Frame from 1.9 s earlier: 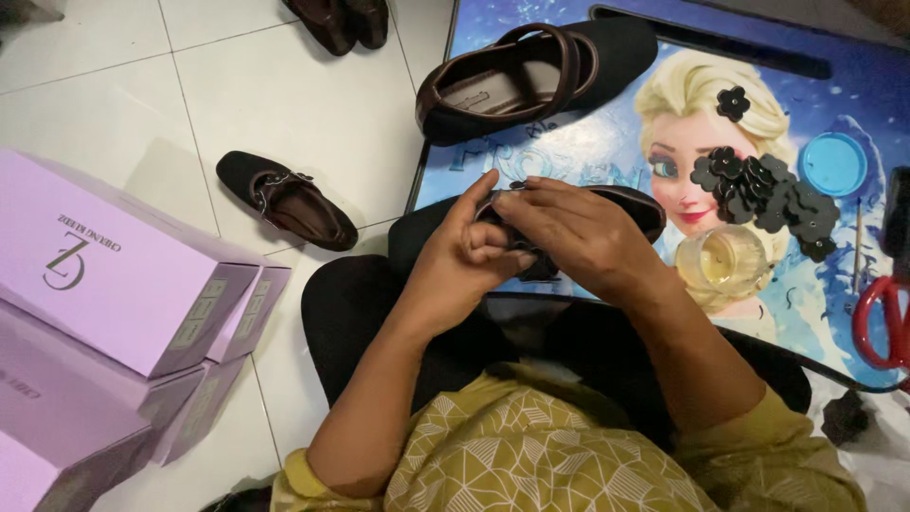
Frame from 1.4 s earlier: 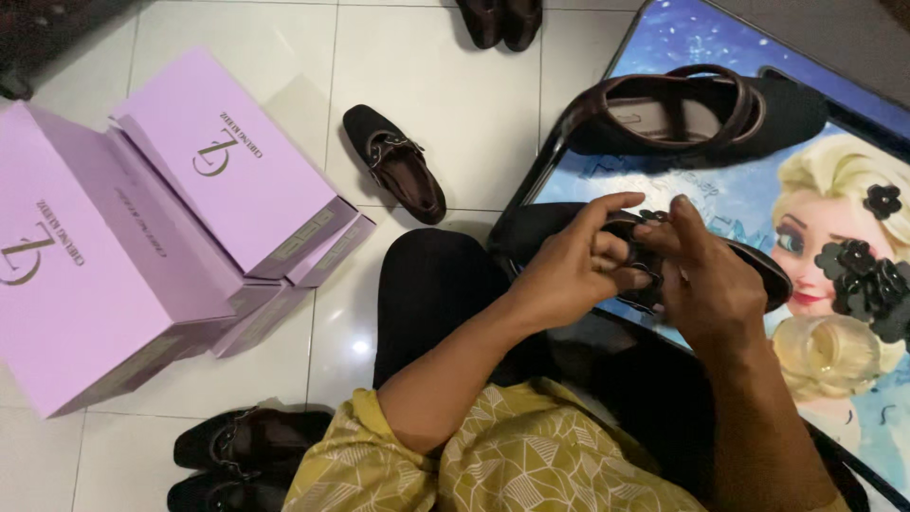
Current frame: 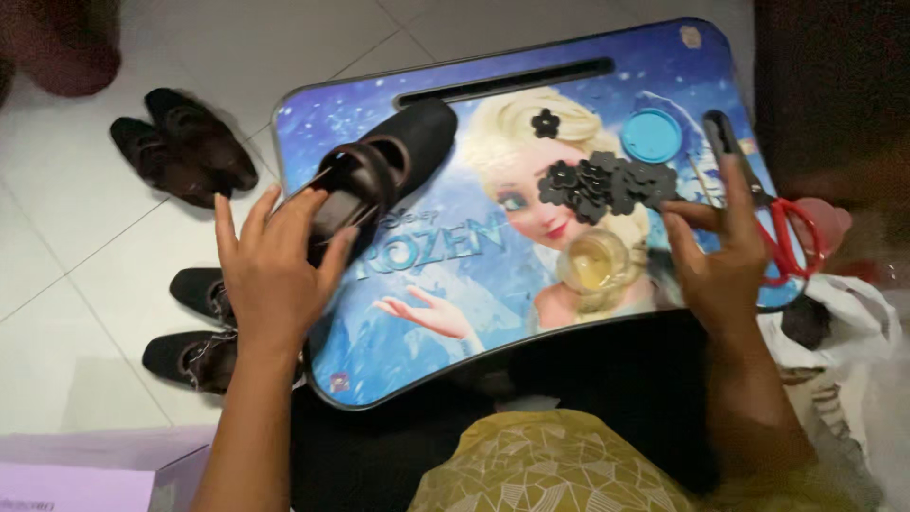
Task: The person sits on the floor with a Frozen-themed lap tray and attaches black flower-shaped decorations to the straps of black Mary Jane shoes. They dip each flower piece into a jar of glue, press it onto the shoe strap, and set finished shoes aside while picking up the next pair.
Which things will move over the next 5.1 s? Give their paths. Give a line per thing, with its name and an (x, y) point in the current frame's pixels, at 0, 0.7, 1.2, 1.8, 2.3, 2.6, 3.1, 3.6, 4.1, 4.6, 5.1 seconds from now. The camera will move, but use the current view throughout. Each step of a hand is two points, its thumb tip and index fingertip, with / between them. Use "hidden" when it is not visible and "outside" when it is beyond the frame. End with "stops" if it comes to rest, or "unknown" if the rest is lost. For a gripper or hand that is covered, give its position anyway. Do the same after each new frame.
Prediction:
black Mary Jane shoe: (373, 174) (434, 252) (455, 251) (455, 251) (455, 251) (455, 251) (455, 251) (455, 251) (455, 251) (455, 251) (445, 263)
black flower decoration: hidden (652, 176) (561, 319) (504, 331) (527, 327) (546, 327) (552, 336) (546, 334) (560, 343) (530, 310) (477, 305)
left hand: (346, 230)/(318, 194) (416, 328)/(384, 297) (566, 333)/(562, 305) (507, 341)/(499, 308) (517, 337)/(510, 299) (532, 343)/(522, 293) (535, 348)/(509, 284) (528, 347)/(495, 283) (535, 353)/(505, 289) (479, 320)/(442, 273) (458, 313)/(439, 303)
right hand: (669, 220)/(730, 163) (638, 195)/(682, 125) (576, 343)/(634, 269) (558, 298)/(580, 262) (586, 334)/(607, 306) (594, 352)/(580, 328) (588, 345)/(566, 320) (590, 348)/(566, 323) (590, 332)/(591, 305) (551, 313)/(553, 257) (497, 305)/(498, 229)

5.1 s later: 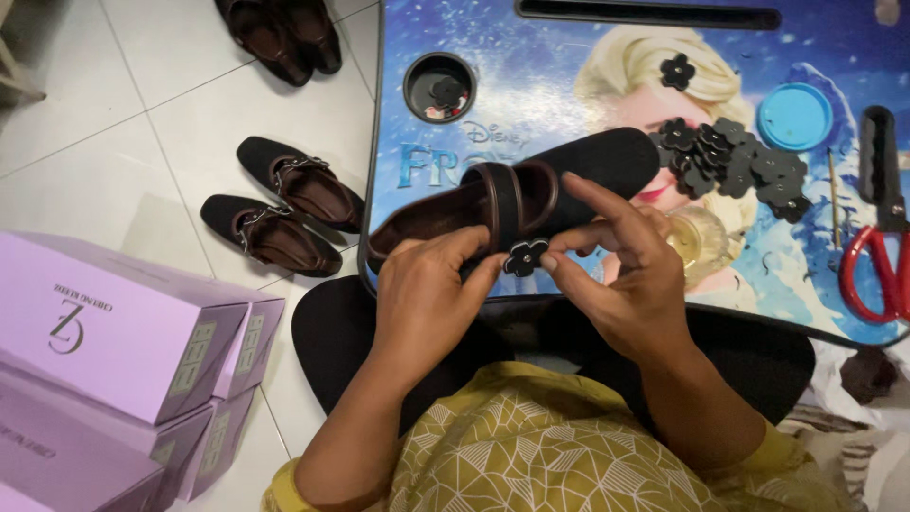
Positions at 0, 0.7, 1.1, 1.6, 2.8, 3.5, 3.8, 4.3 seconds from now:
black Mary Jane shoe: (512, 202) (498, 221) (499, 221) (497, 219) (467, 198) (450, 169) (452, 188) (451, 194)
black flower decoration: (525, 257) (504, 262) (501, 259) (498, 253) hidden hidden hidden hidden
black flower decoration: hidden hidden hidden hidden hidden (783, 209) (793, 216) (741, 270)
left hand: (502, 260)/(485, 244) (510, 283)/(497, 258) (506, 269)/(497, 259) (501, 256)/(478, 262) (496, 242)/(460, 218) (444, 123)/(435, 156) (405, 165)/(414, 174) (655, 321)/(651, 269)
right hand: (546, 264)/(574, 181) (524, 274)/(539, 188) (520, 274)/(537, 192) (511, 271)/(538, 189) (577, 325)/(623, 253) (747, 211)/(841, 154) (762, 208)/(854, 153) (763, 282)/(848, 237)

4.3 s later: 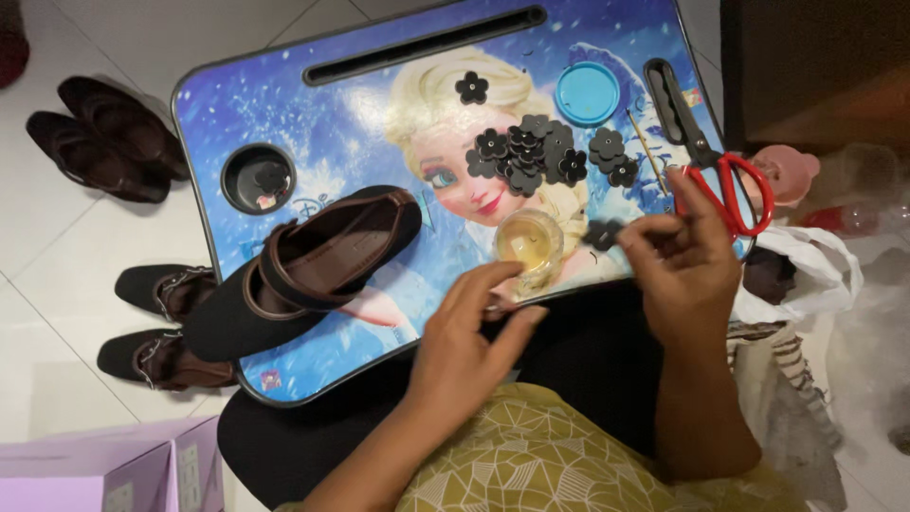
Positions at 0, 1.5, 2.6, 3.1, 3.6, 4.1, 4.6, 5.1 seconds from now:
black Mary Jane shoe: (303, 274) (303, 274) (303, 274) (303, 274) (303, 274) (303, 274) (297, 282) (279, 298)
black flower decoration: hidden (276, 230) (276, 230) (276, 230) (276, 230) (276, 230) (269, 244) (251, 260)
black flower decoration: (603, 235) (486, 307) (485, 319) (477, 320) (468, 335) (414, 310) (355, 306) (338, 317)
left hand: (533, 316)/(511, 270) (471, 323)/(465, 274) (465, 336)/(443, 276) (458, 338)/(437, 279) (441, 352)/(427, 291) (351, 328)/(315, 312) (347, 319)/(324, 308) (360, 339)/(329, 307)
right hand: (622, 239)/(671, 175) (569, 355)/(554, 325) (522, 326)/(501, 310) (508, 332)/(481, 313) (499, 320)/(481, 303) (437, 312)/(419, 265) (376, 302)/(329, 247) (358, 307)/(285, 255)

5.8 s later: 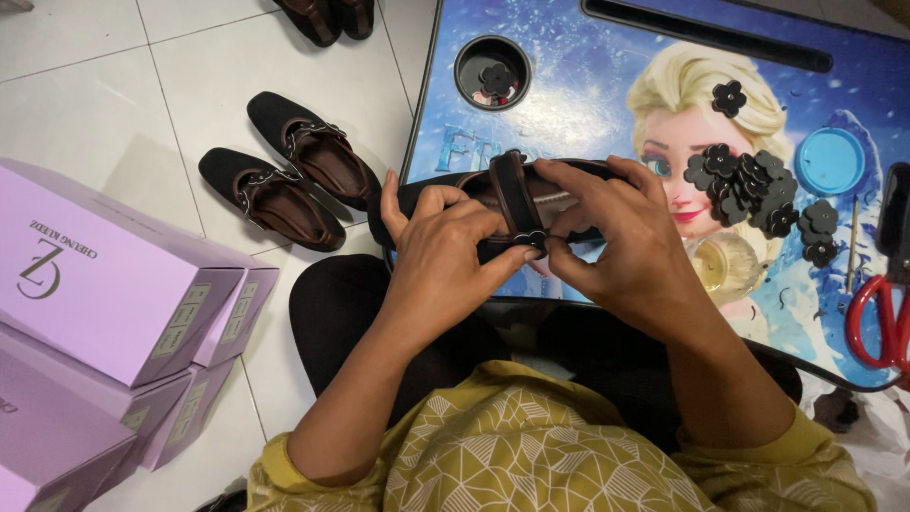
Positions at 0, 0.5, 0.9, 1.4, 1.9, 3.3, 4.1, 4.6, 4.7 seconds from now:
black Mary Jane shoe: (508, 203) (508, 220) (509, 222) (504, 225) (497, 197) (513, 193) stops
black flower decoration: (509, 156) (513, 172) (512, 178) (505, 181) (496, 148) (507, 146) stops
black flower decoration: (529, 240) (525, 267) (526, 267) (517, 272) (509, 238) (535, 237) stops
black flower decoration: (820, 249) (820, 249) (820, 249) (820, 249) (837, 263) (574, 305) (614, 305) (608, 313) (606, 316)
left hand: (531, 258)/(515, 238) (521, 278)/(505, 262) (523, 281)/(494, 266) (503, 286)/(487, 257) (509, 253)/(491, 214) (570, 299)/(571, 283) (588, 313)/(597, 266) (579, 321)/(588, 269) (580, 323)/(590, 272)
right hand: (552, 245)/(539, 166) (565, 288)/(587, 193) (678, 333)/(759, 263) (797, 265)/(897, 221) (784, 261)/(877, 214) (643, 297)/(682, 267) (659, 358)/(659, 331) (643, 345)/(636, 320) (646, 340)/(638, 315)

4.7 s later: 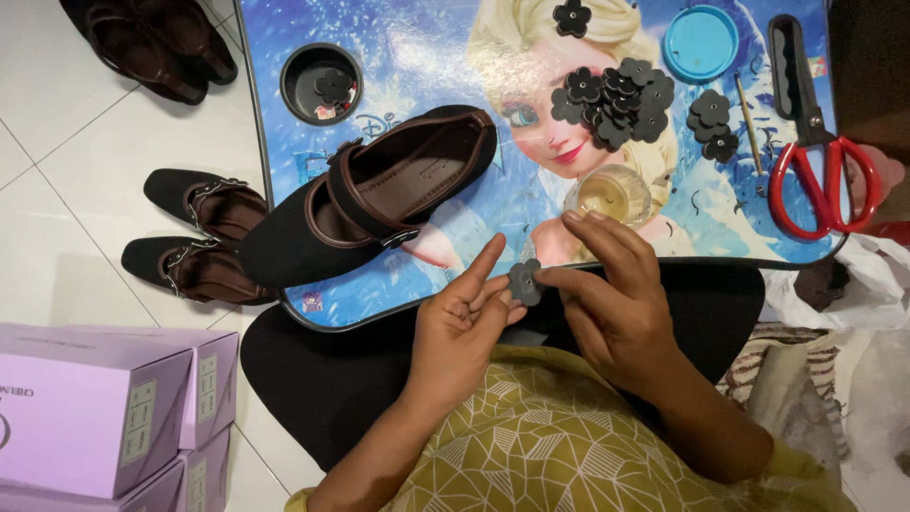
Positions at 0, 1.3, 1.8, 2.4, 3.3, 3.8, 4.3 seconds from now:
black flower decoration: (526, 282) (491, 303) (380, 232) (385, 203) (383, 200) (398, 202) (390, 212)
left hand: (505, 297)/(501, 241) (469, 311)/(471, 256) (355, 208)/(327, 155) (385, 205)/(336, 142) (395, 209)/(339, 140) (395, 210)/(338, 140) (401, 212)/(344, 144)
right hand: (568, 295)/(545, 274) (516, 292)/(504, 268) (419, 221)/(380, 131) (405, 197)/(333, 110) (399, 197)/(337, 107) (425, 193)/(402, 82) (592, 260)/(618, 181)

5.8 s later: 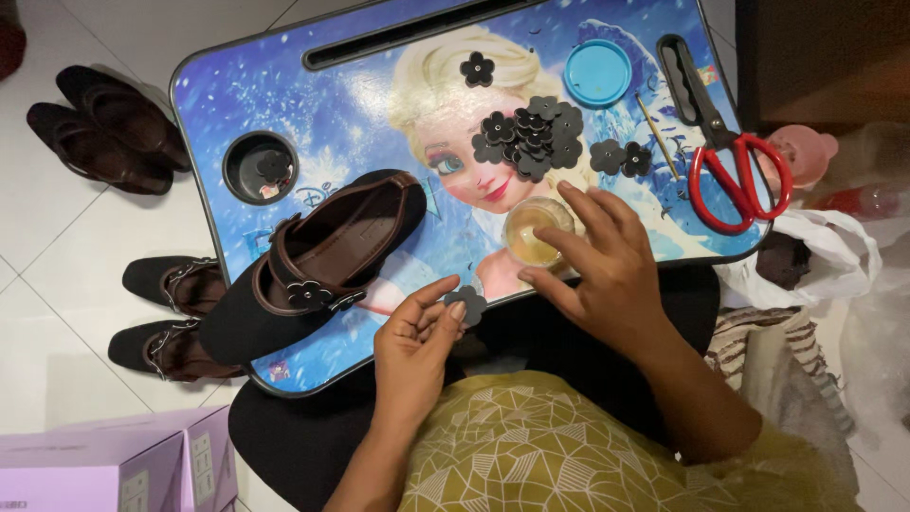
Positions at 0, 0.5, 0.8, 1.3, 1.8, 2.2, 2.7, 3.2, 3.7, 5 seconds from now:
black Mary Jane shoe: (313, 267) (313, 267) (313, 267) (313, 267) (313, 267) (313, 267) (313, 267) (313, 267) (319, 250) (338, 293)
black flower decoration: (283, 228) (283, 228) (283, 228) (283, 228) (283, 228) (283, 228) (283, 228) (283, 228) (293, 212) hidden
black flower decoration: (346, 300) (346, 300) (346, 300) (346, 300) (346, 300) (346, 300) (346, 300) (346, 300) (347, 290) (323, 251)
black flower decoration: (465, 304) (465, 303) (478, 298) (490, 307) (480, 311) (473, 310) (462, 328) (460, 360) (426, 285) (404, 309)
left hand: (458, 311)/(456, 283) (456, 311)/(454, 280) (466, 310)/(462, 271) (476, 321)/(467, 270) (464, 324)/(447, 270) (454, 325)/(438, 274) (441, 338)/(428, 284) (432, 366)/(441, 311) (289, 244)/(208, 221) (364, 325)/(298, 275)
right hand: (525, 275)/(542, 232) (528, 284)/(550, 250) (534, 326)/(547, 296) (518, 323)/(494, 303) (513, 325)/(480, 305) (513, 330)/(480, 319) (530, 285)/(501, 268) (478, 347)/(460, 291) (432, 289)/(416, 216) (424, 312)/(428, 249)

